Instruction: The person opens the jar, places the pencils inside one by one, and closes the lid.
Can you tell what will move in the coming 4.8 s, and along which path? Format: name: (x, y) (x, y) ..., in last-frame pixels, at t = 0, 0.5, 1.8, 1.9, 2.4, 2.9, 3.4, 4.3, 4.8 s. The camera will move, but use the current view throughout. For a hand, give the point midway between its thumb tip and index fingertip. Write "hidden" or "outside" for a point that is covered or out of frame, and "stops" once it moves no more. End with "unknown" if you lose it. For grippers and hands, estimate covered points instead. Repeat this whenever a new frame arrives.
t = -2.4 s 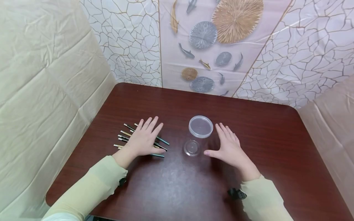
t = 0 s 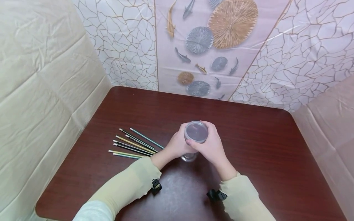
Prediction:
right hand: (198, 130) (196, 131) (196, 127) (195, 127) (196, 128) (197, 127) (207, 129) (195, 128) (195, 129)

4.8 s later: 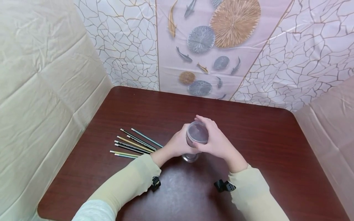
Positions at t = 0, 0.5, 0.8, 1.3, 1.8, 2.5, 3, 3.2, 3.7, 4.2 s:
clear round jar lid: (199, 131) (202, 128) (207, 129) (218, 130) (227, 136) (231, 147) (232, 154) stops
right hand: (197, 129) (201, 126) (206, 126) (217, 127) (227, 134) (232, 144) (232, 150) (232, 152) (233, 142) (218, 134)

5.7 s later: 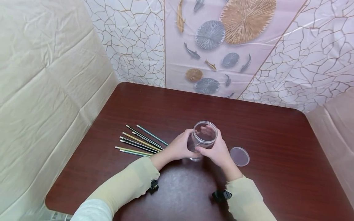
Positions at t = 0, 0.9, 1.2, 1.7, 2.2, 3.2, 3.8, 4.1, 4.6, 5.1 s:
teal pencil: (154, 136) (154, 136) (154, 136) (154, 136) (154, 136) (157, 130) (169, 123) (167, 120) (171, 104) (181, 106)
left hand: (201, 143) (177, 137) (170, 136) (168, 139) (168, 140) (170, 131) (173, 115) (174, 105) (171, 92) (176, 95)

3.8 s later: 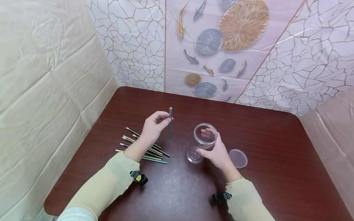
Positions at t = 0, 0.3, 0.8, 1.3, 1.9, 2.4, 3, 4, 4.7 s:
teal pencil: (170, 125) (168, 122) (173, 107) (183, 108) (191, 122) (193, 128) (198, 135) (199, 140) (198, 142)
left hand: (174, 118) (175, 108) (173, 95) (177, 97) (189, 109) (190, 117) (198, 124) (201, 129) (201, 129)

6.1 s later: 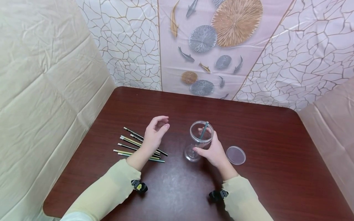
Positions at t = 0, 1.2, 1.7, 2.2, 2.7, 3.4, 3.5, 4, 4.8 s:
black pencil with yellow stripe: (141, 138) (141, 138) (141, 138) (141, 138) (130, 137) (127, 139) (127, 140) (126, 138) (127, 130)
left hand: (172, 121) (167, 135) (164, 140) (161, 143) (160, 145) (159, 146) (160, 146) (159, 146) (162, 125)

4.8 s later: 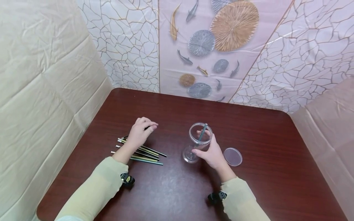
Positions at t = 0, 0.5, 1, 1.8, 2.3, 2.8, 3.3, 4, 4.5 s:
black pencil with yellow stripe: (139, 130) (160, 129) (162, 118) (180, 120) (187, 125) (193, 131) (196, 136) (196, 145) (196, 145)
left hand: (161, 126) (159, 105) (151, 90) (165, 95) (175, 104) (186, 114) (191, 120) (195, 131) (178, 128)

